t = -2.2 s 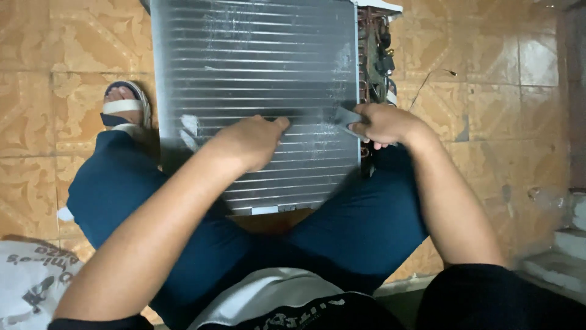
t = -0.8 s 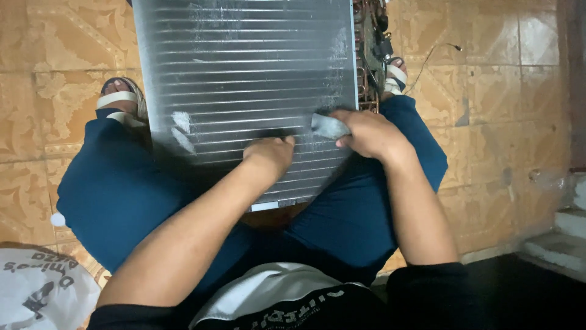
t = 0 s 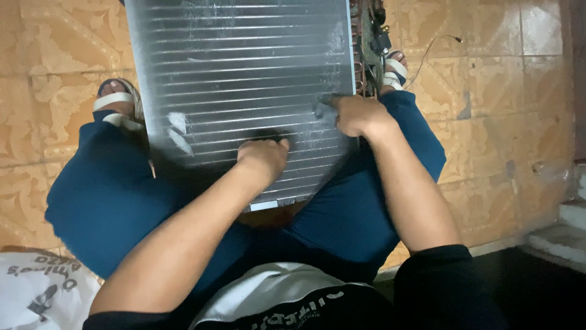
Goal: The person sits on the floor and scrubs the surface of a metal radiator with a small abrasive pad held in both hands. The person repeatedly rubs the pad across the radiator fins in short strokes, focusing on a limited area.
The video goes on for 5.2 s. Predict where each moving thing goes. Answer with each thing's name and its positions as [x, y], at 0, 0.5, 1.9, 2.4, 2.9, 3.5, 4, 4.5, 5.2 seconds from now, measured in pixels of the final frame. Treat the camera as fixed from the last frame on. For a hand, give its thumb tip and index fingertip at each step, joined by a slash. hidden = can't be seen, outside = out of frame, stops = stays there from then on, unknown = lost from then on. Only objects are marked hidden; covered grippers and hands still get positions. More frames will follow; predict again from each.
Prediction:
flat grey rectangular scraping pad: [330, 112] [310, 121] [222, 166] [222, 166] [222, 166] [221, 162] [220, 169] stops
left hand: [269, 158]/[277, 148] [219, 157]/[229, 144] [170, 167]/[172, 166] [173, 169]/[170, 170] [176, 168]/[173, 167] [175, 155]/[174, 149] [174, 167]/[174, 165] stops
right hand: [338, 116]/[339, 115] [312, 128]/[313, 115] [212, 165]/[219, 168] [210, 166]/[219, 169] [211, 166]/[216, 170] [210, 161]/[211, 162] [208, 168]/[219, 169] stops

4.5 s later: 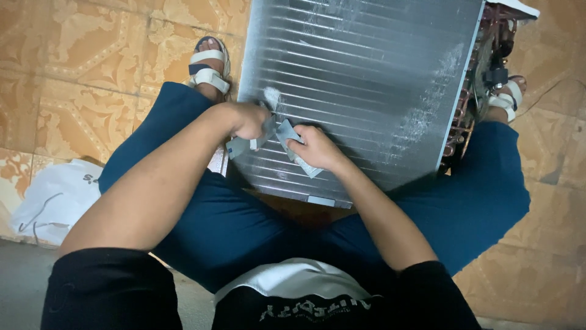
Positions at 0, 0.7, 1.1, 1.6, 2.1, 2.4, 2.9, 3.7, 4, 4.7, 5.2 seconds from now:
left hand: [260, 133]/[259, 129] [260, 134]/[259, 133] [259, 133]/[259, 131] [263, 133]/[260, 132] [263, 135]/[254, 138] [267, 134]/[261, 135] [266, 119]/[266, 109] [262, 133]/[260, 133] [262, 134]/[264, 129] [261, 132]/[263, 132] [268, 133]/[266, 131]
right hand: [286, 145]/[296, 149] [287, 144]/[296, 148] [287, 144]/[295, 148] [287, 145]/[295, 149] [286, 145]/[295, 149] [283, 144]/[293, 149] [292, 133]/[297, 139] [287, 145]/[297, 150] stops

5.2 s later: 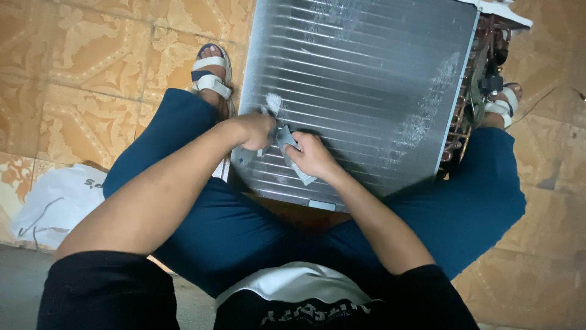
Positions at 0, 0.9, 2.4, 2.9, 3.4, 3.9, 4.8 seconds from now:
left hand: [267, 139]/[265, 137] [263, 139]/[265, 132] [267, 136]/[265, 133] [270, 138]/[272, 126] [263, 134]/[266, 129] stops
right hand: [284, 149]/[293, 154] [290, 143]/[292, 143] [288, 145]/[289, 146] [287, 145]/[290, 150] stops

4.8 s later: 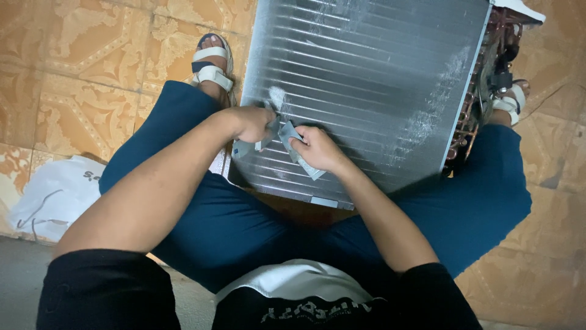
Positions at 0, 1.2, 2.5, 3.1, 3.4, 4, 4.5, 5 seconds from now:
grey metal scraper strip with white label: [255, 141] [255, 143] [256, 142] [256, 142] [256, 142] [275, 129] [262, 135] [256, 142]
left hand: [266, 134]/[270, 126] [267, 134]/[271, 125] [266, 133]/[270, 123] [268, 134]/[272, 123] [267, 133]/[270, 126] [275, 137]/[271, 134] [276, 120]/[275, 109] [269, 132]/[270, 122]
right hand: [290, 143]/[293, 146] [290, 142]/[294, 148] [291, 143]/[293, 146] [290, 143]/[293, 147] [291, 143]/[292, 147] [288, 143]/[292, 148] [294, 131]/[293, 135] [291, 139]/[296, 144]

